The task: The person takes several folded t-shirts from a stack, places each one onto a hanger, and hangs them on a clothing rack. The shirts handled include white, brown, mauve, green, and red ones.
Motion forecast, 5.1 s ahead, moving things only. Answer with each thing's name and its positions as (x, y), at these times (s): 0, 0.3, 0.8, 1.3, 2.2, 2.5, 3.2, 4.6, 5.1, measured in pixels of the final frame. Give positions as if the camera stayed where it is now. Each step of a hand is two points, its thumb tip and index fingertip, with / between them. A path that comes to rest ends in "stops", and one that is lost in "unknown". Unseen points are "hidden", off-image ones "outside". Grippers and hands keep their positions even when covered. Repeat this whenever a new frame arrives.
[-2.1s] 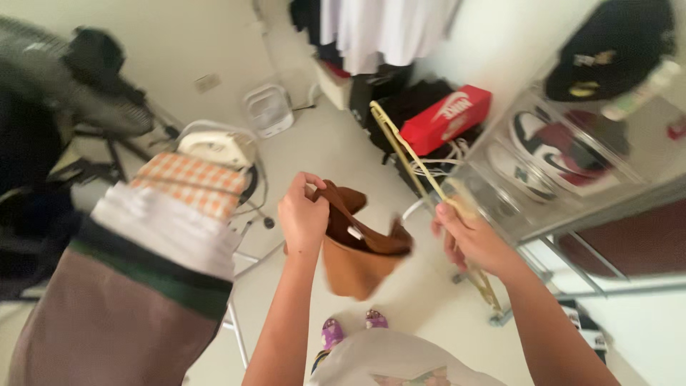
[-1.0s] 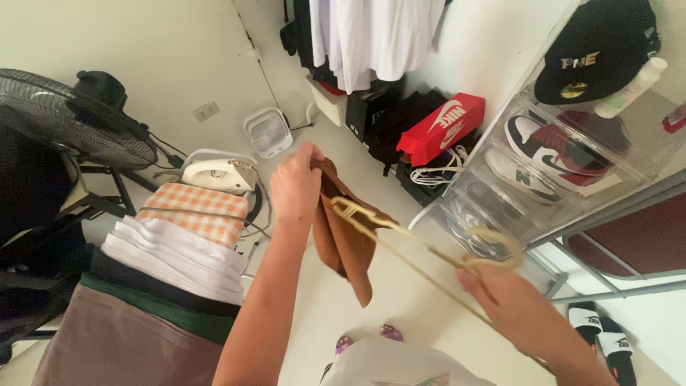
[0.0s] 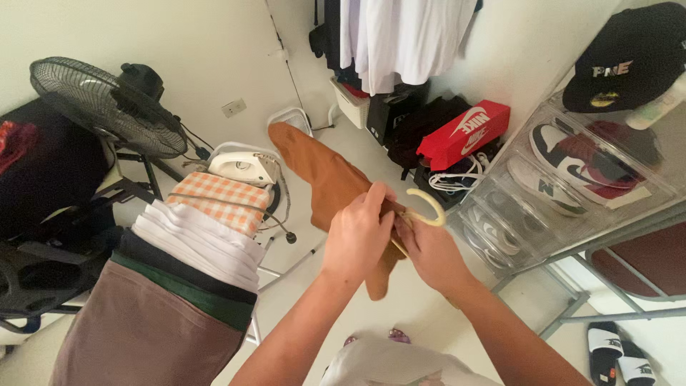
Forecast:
brown t-shirt: (334, 191) (376, 212) (335, 219) (317, 227) (327, 223) (321, 221) (312, 153) (425, 112) (384, 9)
pale yellow hanger: (413, 220) (420, 215) (410, 220) (333, 187) (311, 141) (309, 136) (306, 41) outside outside
left hand: (389, 210)/(387, 199) (375, 198)/(377, 166) (342, 187)/(343, 174) (258, 172)/(258, 157) (259, 167)/(255, 149) (244, 151)/(237, 137) (202, 79)/(205, 54) (372, 47)/(378, 34) outside
right hand: (403, 222)/(402, 224) (411, 212)/(415, 226) (425, 218)/(401, 216) (405, 262)/(414, 251) (359, 151)/(358, 148) (335, 146)/(347, 128) (348, 49)/(360, 50) (424, 24)/(418, 43) outside

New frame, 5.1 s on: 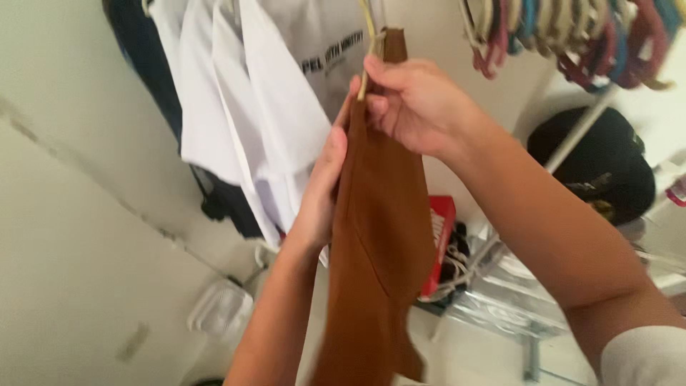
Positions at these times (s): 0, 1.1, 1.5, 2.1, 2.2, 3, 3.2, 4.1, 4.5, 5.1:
brown t-shirt: (377, 225) (345, 116) (341, 105) (328, 60) (328, 60) (328, 60) (328, 60) hidden hidden hidden
pale yellow hanger: (370, 59) outside outside outside outside outside hidden hidden hidden hidden
beige hanger: hidden outside outside outside outside (458, 103) (428, 183) outside outside outside
left hand: (333, 129)/(358, 87) (316, 30)/outside (308, 37)/outside (452, 12)/outside (466, 4)/outside (381, 157)/(347, 87) (364, 243)/(322, 195) outside outside outside
right hand: (373, 55)/(366, 74) outside outside outside outside (496, 151)/(495, 123) (470, 197)/(454, 179) outside outside outside

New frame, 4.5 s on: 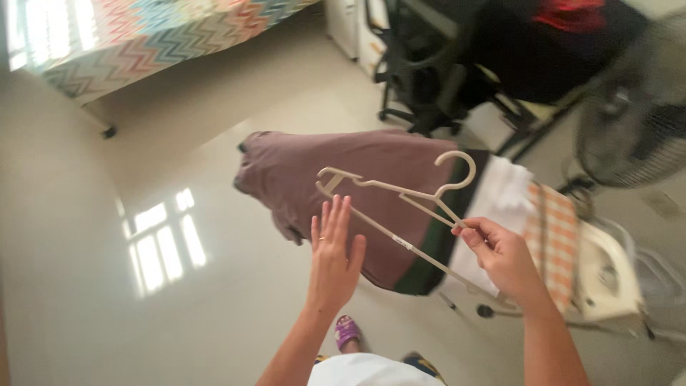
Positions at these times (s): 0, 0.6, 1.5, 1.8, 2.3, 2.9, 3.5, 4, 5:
mauve t-shirt: (332, 193) (332, 193) (376, 211) (372, 205) (358, 183) (361, 178) (356, 190) (427, 210) outside
beige hanger: (420, 220) (399, 193) (349, 144) (349, 137) (308, 90) (265, 160) (371, 126) (586, 246) outside
left hand: (359, 236)/(344, 199) (277, 201)/(281, 195) (270, 162)/(266, 178) (263, 169)/(258, 180) (254, 150)/(260, 155) (289, 175)/(294, 184) (272, 184)/(281, 188) (373, 184)/(367, 195) (583, 332)/(585, 322)
right hand: (464, 231)/(455, 233) (428, 196)/(428, 200) (380, 154)/(380, 155) (382, 147)/(379, 146) (332, 76)/(328, 73) (288, 179)/(283, 139) (380, 157)/(376, 148) (502, 274)/(494, 257) outside

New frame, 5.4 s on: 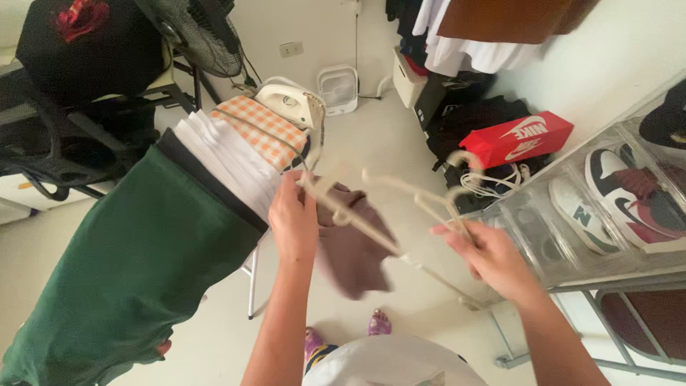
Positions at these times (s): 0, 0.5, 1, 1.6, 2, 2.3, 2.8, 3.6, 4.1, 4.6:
mauve t-shirt: (352, 241) (336, 205) (377, 216) (384, 232) (389, 217) (395, 227) (389, 217) (397, 205) (357, 209) (296, 237)
beige hanger: (413, 220) (427, 251) (427, 250) (441, 250) (436, 241) (432, 240) (425, 230) (454, 218) (427, 191) (352, 218)
left hand: (310, 187)/(305, 180) (322, 158)/(323, 153) (351, 161)/(351, 166) (375, 176)/(381, 168) (366, 171)/(370, 163) (381, 190)/(392, 178) (397, 197)/(406, 187) (415, 191)/(422, 161) (353, 171)/(353, 151) (256, 195)/(261, 171)
right hand: (451, 239)/(436, 233) (469, 283)/(461, 265) (459, 294)/(457, 268) (474, 289)/(469, 275) (473, 287)/(476, 266) (458, 277)/(460, 256) (442, 269)/(443, 252) (459, 227)/(461, 204) (400, 265)/(404, 254) (364, 297)/(342, 271)

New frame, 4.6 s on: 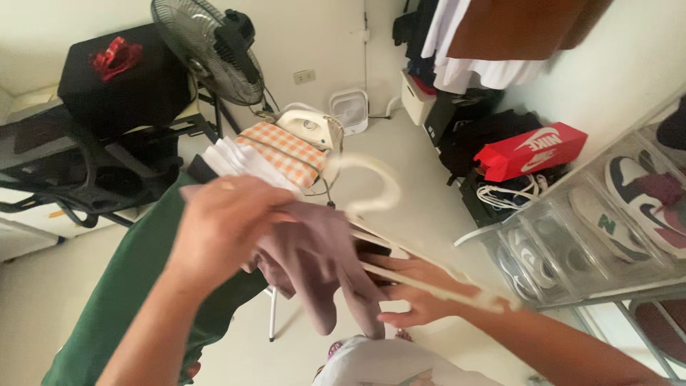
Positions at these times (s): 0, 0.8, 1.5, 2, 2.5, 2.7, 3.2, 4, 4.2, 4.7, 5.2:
mauve t-shirt: (316, 257) (307, 217) (279, 166) (355, 150) (380, 123) (408, 112) (467, 96) (543, 57) (514, 17) outside (553, 6)
beige hanger: (370, 238) (298, 161) (341, 25) outside (379, 17) (424, 18) outside outside outside outside outside
left hand: (279, 219)/(284, 196) (235, 204)/(221, 187) (121, 104)/(111, 105) (281, 51)/(264, 6) (334, 36)/(322, 28) (381, 39)/(373, 27) (408, 16)/(408, 20) (532, 0)/outside outside outside outside
right hand: (383, 316)/(361, 290) (351, 194)/(339, 155) (434, 30)/(436, 44) (424, 12)/(429, 27) (523, 84)/(519, 61) (502, 79)/(485, 42) (523, 39)/(513, 62) outside/(587, 15) outside outside outside

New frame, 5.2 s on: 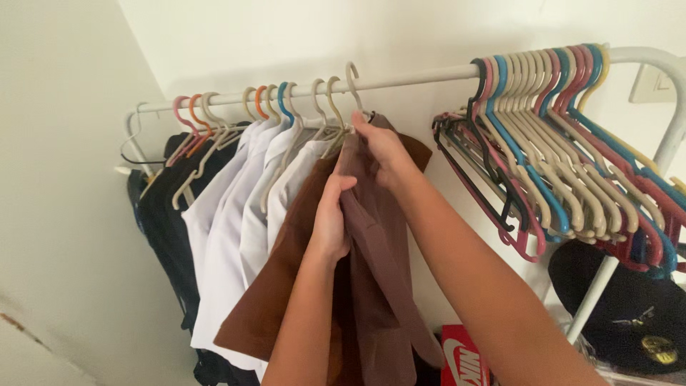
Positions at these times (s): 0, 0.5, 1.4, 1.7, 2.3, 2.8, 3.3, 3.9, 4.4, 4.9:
mauve t-shirt: (381, 257) (371, 246) (379, 275) stops
beige hanger: (357, 113) (358, 136) (358, 136) (358, 136) (358, 136) (358, 136) (358, 136) (358, 136) (358, 136) hidden
bright yellow hanger: (632, 139) (632, 139) (632, 139) (632, 139) (632, 139) (632, 139) (632, 139) (588, 193) (660, 236) outside
left hand: (349, 178)/(361, 154) (355, 228)/(358, 207) outside outside outside outside (543, 346)/(485, 270) (563, 184)/(552, 158) (559, 267)/(556, 239) outside
right hand: (356, 112)/(346, 130) (370, 153)/(376, 137) outside/(366, 341) outside outside outside outside (571, 155)/(587, 175) outside/(644, 208) outside

